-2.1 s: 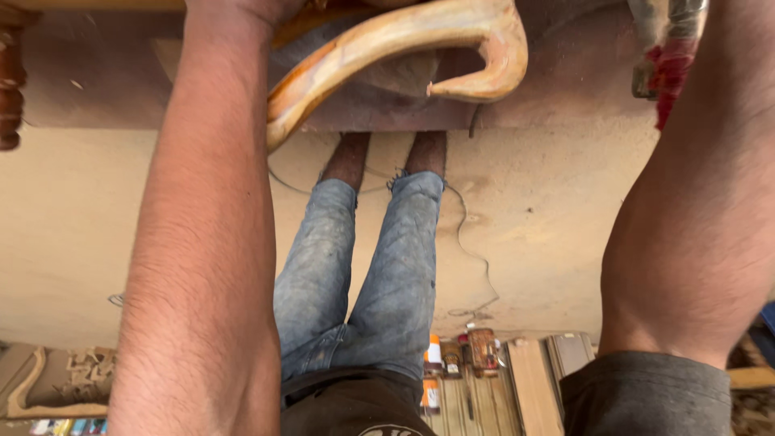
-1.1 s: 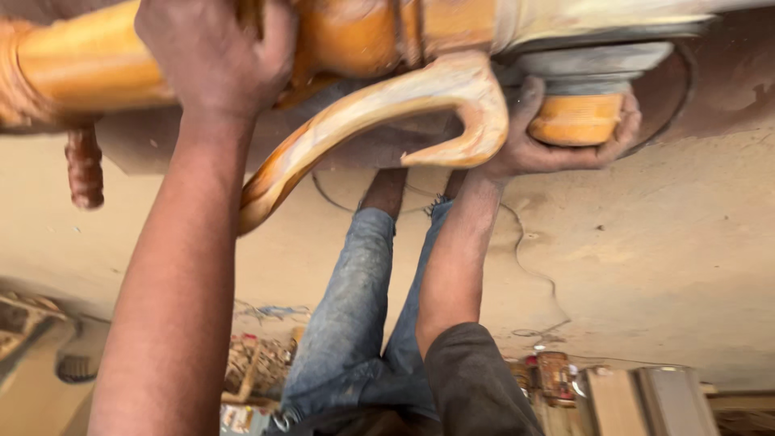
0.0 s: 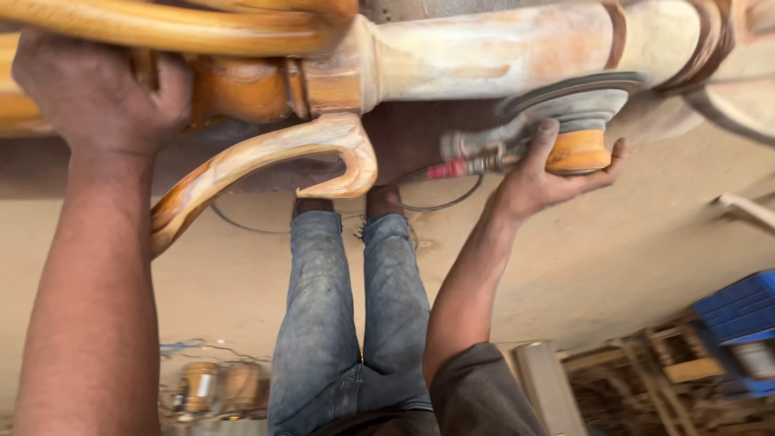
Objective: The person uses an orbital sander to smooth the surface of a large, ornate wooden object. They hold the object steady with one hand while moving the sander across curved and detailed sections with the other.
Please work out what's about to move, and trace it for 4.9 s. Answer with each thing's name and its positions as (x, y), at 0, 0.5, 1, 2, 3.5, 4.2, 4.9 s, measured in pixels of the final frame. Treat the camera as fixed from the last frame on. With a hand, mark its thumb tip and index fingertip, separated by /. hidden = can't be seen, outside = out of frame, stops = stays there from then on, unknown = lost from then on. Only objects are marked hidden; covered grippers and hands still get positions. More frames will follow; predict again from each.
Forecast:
orbital sander with orange top: (574, 124) (561, 80) outside outside outside (634, 39) outside
left hand: (137, 56)/(132, 62) (178, 56)/(163, 43) (260, 48)/(218, 30) (288, 46)/(253, 28) (281, 44)/(238, 52) (268, 53)/(225, 36) (276, 53)/(236, 51)
right hand: (537, 123)/(611, 142) (528, 104)/(621, 36) outside (657, 33)/outside (601, 5)/outside (626, 73)/outside (657, 15)/outside

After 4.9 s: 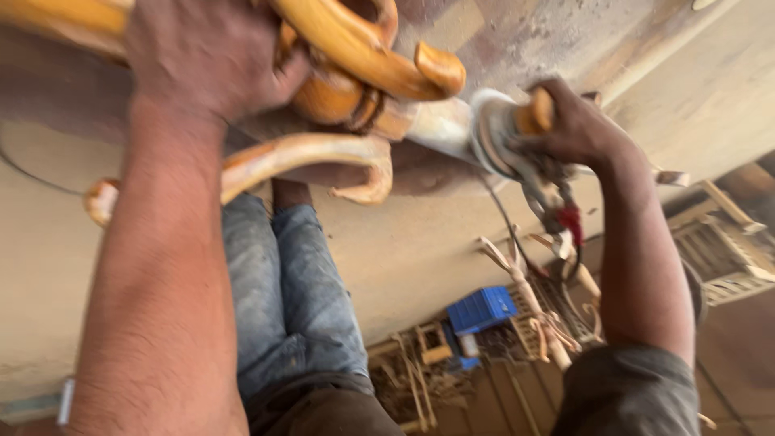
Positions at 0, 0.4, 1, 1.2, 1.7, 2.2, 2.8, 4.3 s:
orbital sander with orange top: (515, 125) (534, 129) (457, 164) (447, 104) (439, 85) (383, 158) (446, 55) (475, 96)
left hand: (289, 53)/(248, 29) (308, 53)/(258, 20) (265, 29)/outside (248, 27)/outside outside (234, 5)/outside (236, 28)/outside (232, 12)/outside
right hand: (516, 147)/(531, 90) (524, 143)/(540, 88) (435, 172)/(492, 159) (441, 95)/(499, 56) (441, 70)/(479, 60) (363, 137)/(413, 171) (446, 70)/(470, 64) (486, 86)/(515, 61)

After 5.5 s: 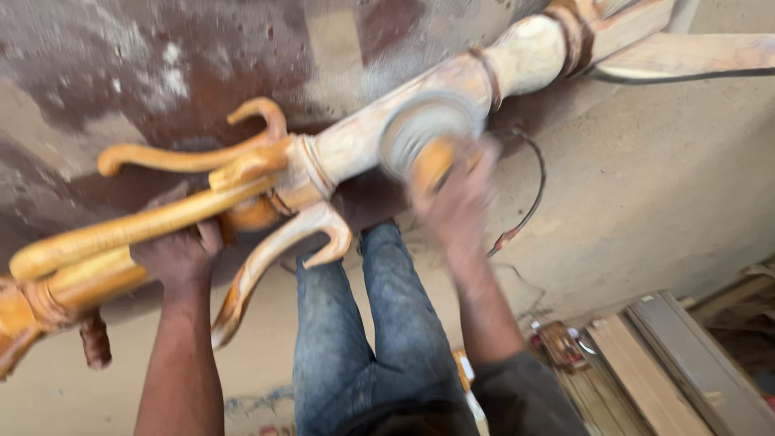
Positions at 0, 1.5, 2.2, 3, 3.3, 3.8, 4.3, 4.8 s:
orbital sander with orange top: (432, 148) (461, 93) (462, 16) (473, 131) (417, 175) (446, 203) (439, 185) (368, 216)
left hand: (199, 204)/(188, 192) (232, 194)/(209, 174) (229, 195)/(212, 179) (217, 175)/(203, 172) (204, 184)/(189, 171) (209, 187)/(187, 167) (234, 170)/(211, 166) (251, 147)/(233, 157)
right hand: (416, 161)/(456, 125) (457, 116)/(484, 31) (449, 20)/outside (448, 141)/(509, 116) (408, 177)/(449, 152) (439, 226)/(479, 185) (446, 211)/(465, 144) (371, 237)/(374, 168)

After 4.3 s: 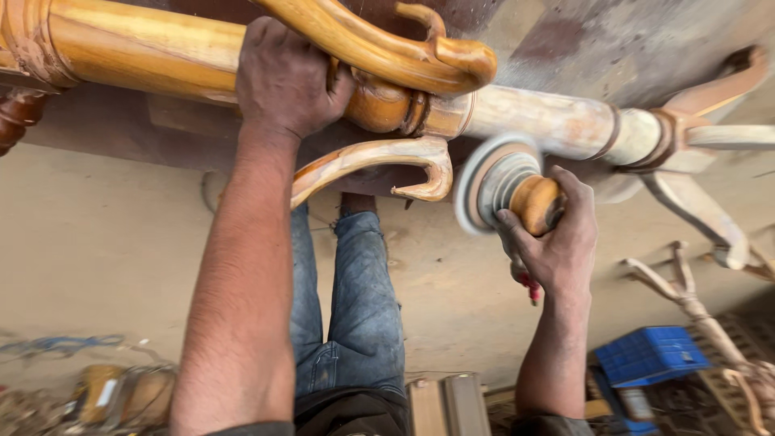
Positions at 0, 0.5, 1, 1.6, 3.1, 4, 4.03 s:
orbital sander with orange top: (515, 194) (473, 184) (447, 167) (429, 172) (450, 197) (524, 173) (533, 168)
left hand: (340, 65)/(322, 44) (375, 57)/(349, 53) (397, 81)/(368, 65) (399, 95)/(374, 70) (387, 83)/(359, 69) (391, 81)/(358, 80) (392, 81)/(358, 80)
right hand: (505, 217)/(562, 174) (461, 202)/(516, 147) (440, 174)/(494, 132) (422, 186)/(475, 147) (444, 215)/(494, 165) (507, 195)/(557, 152) (513, 192)/(559, 151)

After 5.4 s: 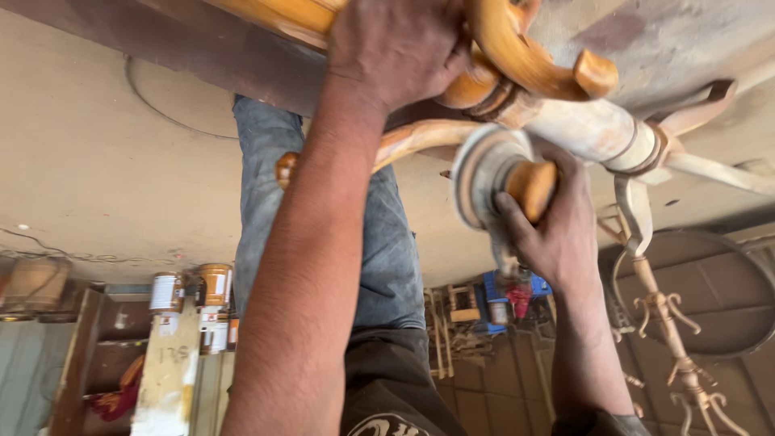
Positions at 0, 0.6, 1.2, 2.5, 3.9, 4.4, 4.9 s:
orbital sander with orange top: (511, 184) (491, 186) (390, 185) (411, 184) (370, 181) (342, 184) (372, 187)
right hand: (501, 197)/(550, 149) (482, 205)/(535, 159) (387, 228)/(402, 156) (364, 201)/(438, 199) (332, 190)/(402, 187) (311, 192)/(377, 184) (327, 207)/(396, 199)

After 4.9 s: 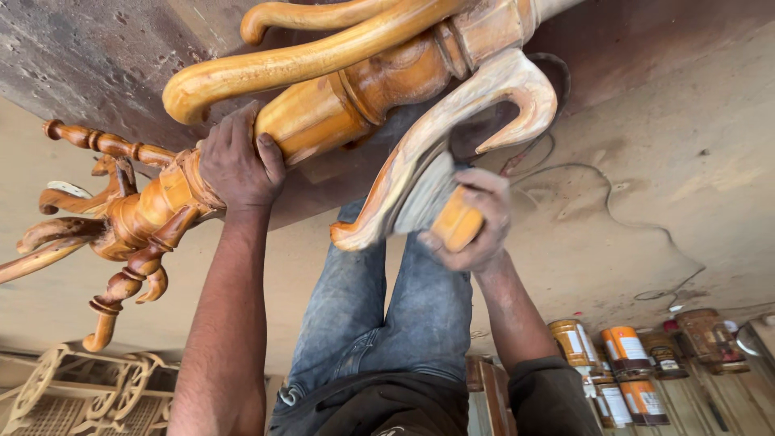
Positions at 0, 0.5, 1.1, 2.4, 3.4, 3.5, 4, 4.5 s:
orbital sander with orange top: (441, 206) (406, 228) (452, 199) (426, 209) (392, 276) (392, 271) (414, 177) (398, 219)
left hand: (268, 129)/(255, 105) (269, 127)/(258, 105) (271, 131)/(261, 107) (257, 131)/(249, 107) (260, 134)/(250, 107) (263, 134)/(252, 110) (274, 132)/(261, 108) (291, 134)/(272, 114)
right hand: (417, 244)/(465, 203) (402, 261)/(446, 207) (424, 232)/(478, 190) (404, 259)/(447, 206) (382, 307)/(414, 269) (376, 303)/(403, 268) (409, 220)/(433, 165) (394, 253)/(417, 199)

